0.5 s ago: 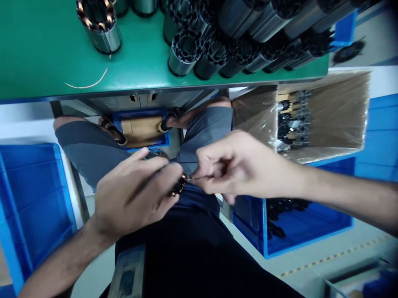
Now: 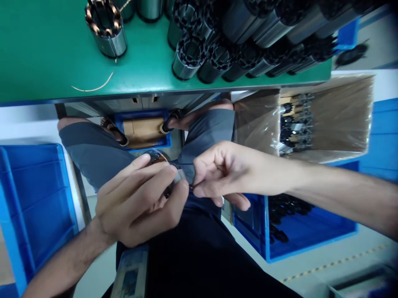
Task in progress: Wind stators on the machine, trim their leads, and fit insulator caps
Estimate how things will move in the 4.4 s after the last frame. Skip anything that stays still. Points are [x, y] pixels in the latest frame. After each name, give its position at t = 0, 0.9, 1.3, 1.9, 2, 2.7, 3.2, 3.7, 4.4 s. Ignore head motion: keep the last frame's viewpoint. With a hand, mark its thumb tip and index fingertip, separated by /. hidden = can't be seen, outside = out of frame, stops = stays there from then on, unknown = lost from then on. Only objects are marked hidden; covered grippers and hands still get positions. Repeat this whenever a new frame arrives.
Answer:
copper-wound stator: hidden outside [156, 174] [175, 156] [181, 149] [190, 145] [196, 151] [188, 153] [166, 170]
left hand: [168, 181]/[183, 185] outside [162, 184]/[160, 160] [143, 176]/[169, 181] [148, 173]/[165, 177] [153, 143]/[157, 148] [155, 148]/[155, 155] [166, 166]/[142, 145] [180, 178]/[172, 153]
right hand: [185, 197]/[200, 195] [191, 185]/[193, 196] [162, 182]/[143, 136] [182, 144]/[164, 139] [185, 141]/[175, 129] [191, 150]/[184, 122] [198, 157]/[187, 128] [184, 167]/[185, 128] [196, 155]/[200, 147]

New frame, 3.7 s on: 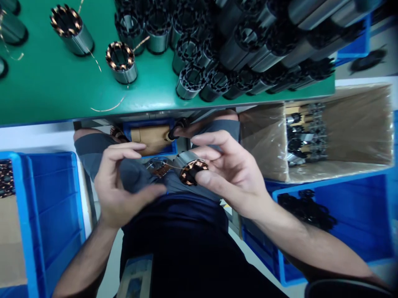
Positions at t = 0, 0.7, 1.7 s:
copper-wound stator: [192, 168] [172, 182] [169, 186]
left hand: [171, 178]/[151, 158] [184, 190]/[177, 167] [183, 178]/[188, 183]
right hand: [187, 181]/[189, 144] [199, 170]/[203, 162] [180, 190]/[184, 192]

